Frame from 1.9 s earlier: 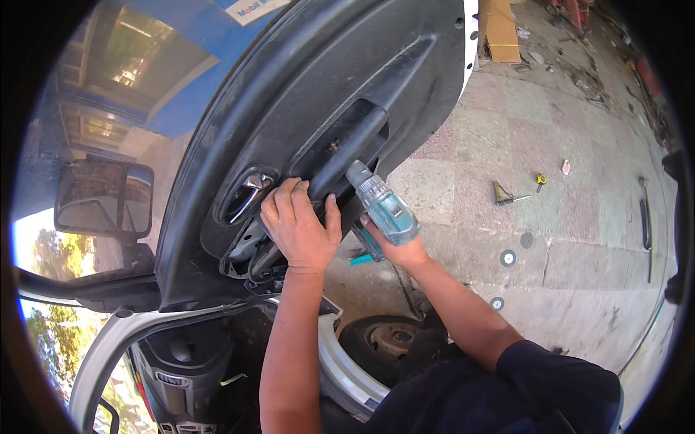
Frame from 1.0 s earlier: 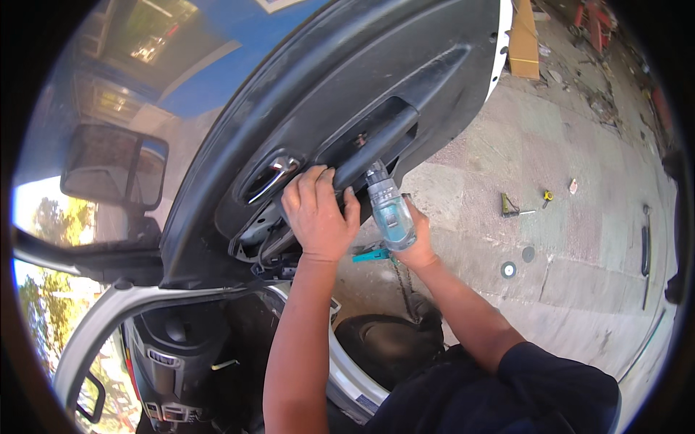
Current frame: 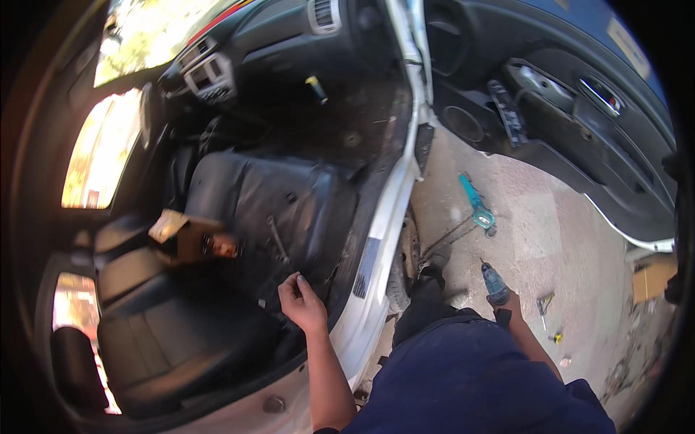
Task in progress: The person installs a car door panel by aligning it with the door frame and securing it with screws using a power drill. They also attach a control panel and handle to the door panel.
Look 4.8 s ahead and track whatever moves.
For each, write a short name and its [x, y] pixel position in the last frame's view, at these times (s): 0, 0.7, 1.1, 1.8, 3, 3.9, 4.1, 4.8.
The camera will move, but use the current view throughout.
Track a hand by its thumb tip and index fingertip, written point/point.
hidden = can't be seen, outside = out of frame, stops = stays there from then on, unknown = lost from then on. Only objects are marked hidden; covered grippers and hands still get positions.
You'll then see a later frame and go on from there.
teal cordless drill: [496, 288] [501, 282] [509, 295] [501, 275] [447, 206] [447, 207] [445, 200] [436, 119]
small screw: hidden hidden hidden [347, 241] [375, 169] [378, 169] [393, 149] [437, 71]
left hand: [298, 280]/[297, 276] [283, 260]/[282, 254] [280, 261]/[276, 259] [343, 241]/[342, 236] [371, 171]/[374, 165] [375, 169]/[380, 165] [389, 146]/[396, 144] [434, 75]/[439, 72]
right hand: [487, 297]/[494, 293] [492, 295]/[499, 285] [498, 309]/[506, 310] [487, 289]/[494, 283] [427, 229]/[431, 216] [432, 227]/[435, 216] [435, 215]/[437, 192] [432, 141]/[441, 121]

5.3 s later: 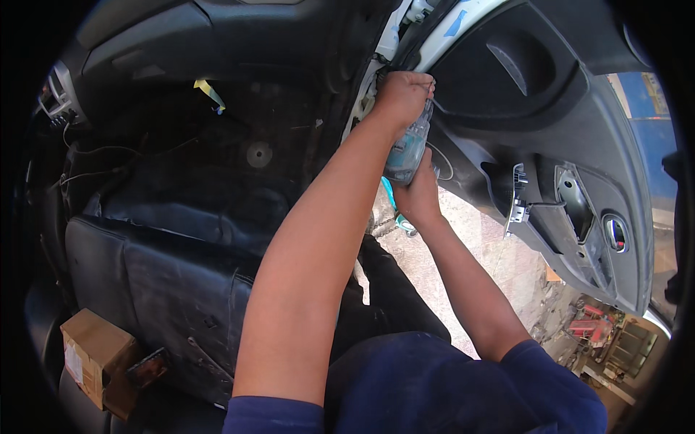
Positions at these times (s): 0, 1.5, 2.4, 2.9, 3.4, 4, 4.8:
teal cordless drill: [408, 150] [410, 119] [418, 118] [393, 218] [396, 333] [402, 353] [391, 339]
small screw: hidden hidden hidden hidden [259, 305] [313, 317] [324, 303]
left hand: [431, 88]/[434, 79] [417, 139]/[384, 111] [221, 375]/[215, 369] [228, 378]/[223, 375] [251, 319]/[254, 306] [297, 318]/[310, 311] [316, 300]/[327, 297]
right hand: [393, 173]/[411, 151] [387, 146]/[397, 138] [402, 147]/[422, 128] [385, 247]/[391, 220] [381, 357]/[380, 336] [393, 371]/[392, 353] [399, 347]/[389, 325]

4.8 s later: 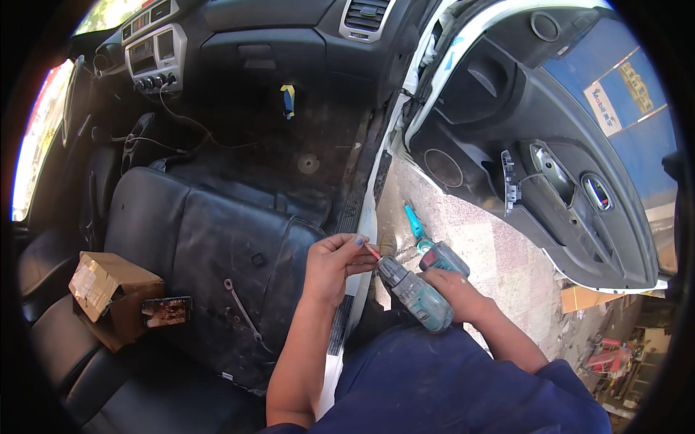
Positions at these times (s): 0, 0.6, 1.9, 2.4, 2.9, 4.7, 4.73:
teal cordless drill: [417, 295] [403, 281] [403, 187] [404, 181] stops
small screw: [364, 243] [375, 220] [413, 154] [414, 151] [415, 151] hidden hidden
left hand: [359, 237]/[366, 240] [372, 220]/[378, 215] [281, 255]/[274, 248] [288, 274]/[279, 261] [288, 274]/[279, 265] [268, 272]/[264, 263] [268, 272]/[264, 263]
right hand: [424, 306]/[415, 279] [409, 301]/[401, 269] [402, 208]/[412, 193] [402, 201]/[413, 189] [400, 203]/[412, 189] [399, 195]/[411, 188] [398, 195]/[410, 187]

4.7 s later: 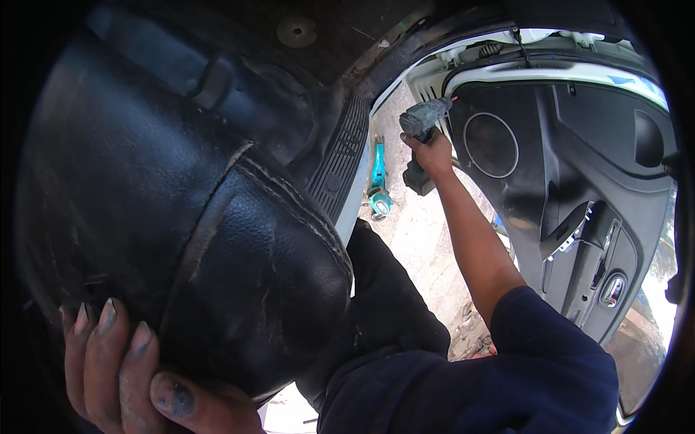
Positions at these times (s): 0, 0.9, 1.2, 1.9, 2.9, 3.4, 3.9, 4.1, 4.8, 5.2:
teal cordless drill: [422, 119] [474, 227] outside hidden hidden hidden hidden hidden hidden hidden
silver window switch panel: [567, 230] [567, 230] [567, 230] [567, 230] [579, 264] [593, 278] [603, 271] [599, 287] [598, 261] [596, 255]
left hand: [150, 386]/[126, 317] [341, 396]/[340, 393] [407, 427]/[392, 424] unknown
right hand: [403, 138]/[419, 134] [415, 268]/[418, 238] outside/[394, 417] [521, 259]/[536, 246] [572, 286]/[559, 271] [590, 294]/[576, 283] [594, 295]/[587, 292] [592, 306]/[586, 301] [594, 281]/[583, 275] [592, 274]/[582, 277]

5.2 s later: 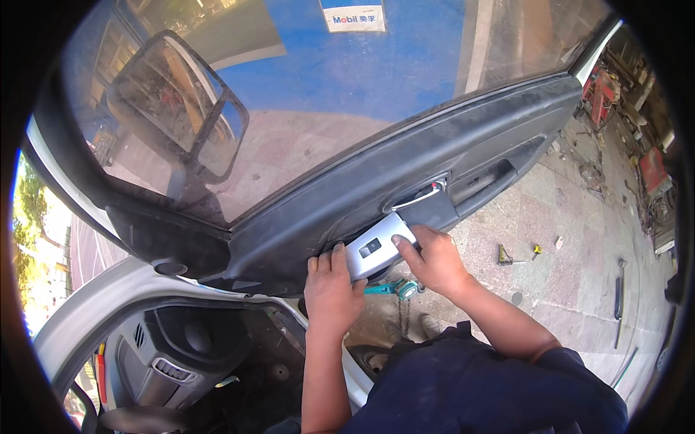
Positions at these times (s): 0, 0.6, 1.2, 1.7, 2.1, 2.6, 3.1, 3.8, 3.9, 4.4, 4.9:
silver window switch panel: [372, 246] [369, 242] [364, 247] [364, 245] [366, 245] [366, 243] [365, 244] [365, 244] [364, 246] [357, 246] [366, 242]
left hand: [359, 281]/[338, 246] [350, 275]/[334, 255] [346, 283]/[325, 266] [344, 282]/[325, 270] [341, 282]/[324, 269] [341, 279]/[333, 262] [344, 279]/[338, 260] [344, 276]/[314, 265] [338, 273]/[310, 263] [314, 272]/[302, 268] [348, 279]/[330, 258]
right hand: [397, 240]/[409, 236] [397, 247]/[410, 221] [400, 256]/[404, 224] [401, 257]/[399, 231] [402, 263]/[401, 238] [410, 265]/[400, 234] [336, 343]/[343, 334] [354, 284]/[363, 282] [353, 286]/[360, 282] [349, 282]/[355, 278] [354, 270]/[364, 271]

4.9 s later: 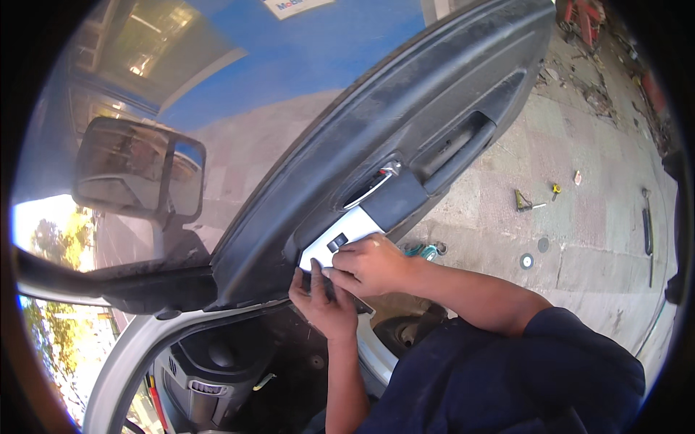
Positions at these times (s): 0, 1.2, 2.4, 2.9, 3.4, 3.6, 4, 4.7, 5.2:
small black plastic cap: hidden hidden [362, 425] hidden hidden hidden hidden [361, 426] [383, 404]
left hand: [337, 276]/[313, 260] [364, 332]/[341, 324] outside outside outside outside outside outside outside/[368, 426]
right hand: [331, 273]/[344, 270] [398, 316]/[408, 309] [435, 325]/[441, 315] [419, 352]/[422, 344] [441, 337]/[444, 329] [442, 337]/[443, 330] [437, 339]/[441, 331] [425, 349]/[430, 342] [374, 426]/[359, 425]

